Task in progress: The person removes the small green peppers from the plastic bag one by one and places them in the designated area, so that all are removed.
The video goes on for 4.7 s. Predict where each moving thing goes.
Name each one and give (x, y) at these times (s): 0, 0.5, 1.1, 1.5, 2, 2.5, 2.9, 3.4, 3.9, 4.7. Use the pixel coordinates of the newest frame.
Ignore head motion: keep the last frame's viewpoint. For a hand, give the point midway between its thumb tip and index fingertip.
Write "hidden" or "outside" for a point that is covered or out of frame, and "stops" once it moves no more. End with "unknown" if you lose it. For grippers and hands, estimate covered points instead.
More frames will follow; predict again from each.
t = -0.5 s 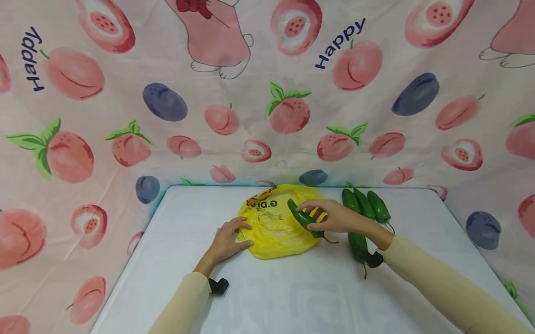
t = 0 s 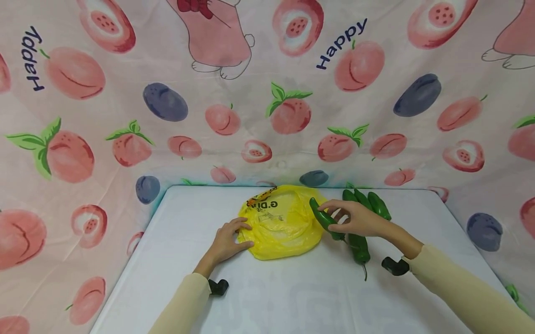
small green pepper: (326, 220) (346, 225) (365, 234) (377, 240) (385, 244) (386, 246) (386, 246) (384, 245) (382, 244) (375, 243)
right hand: (324, 220) (344, 223) (361, 229) (373, 233) (382, 238) stops

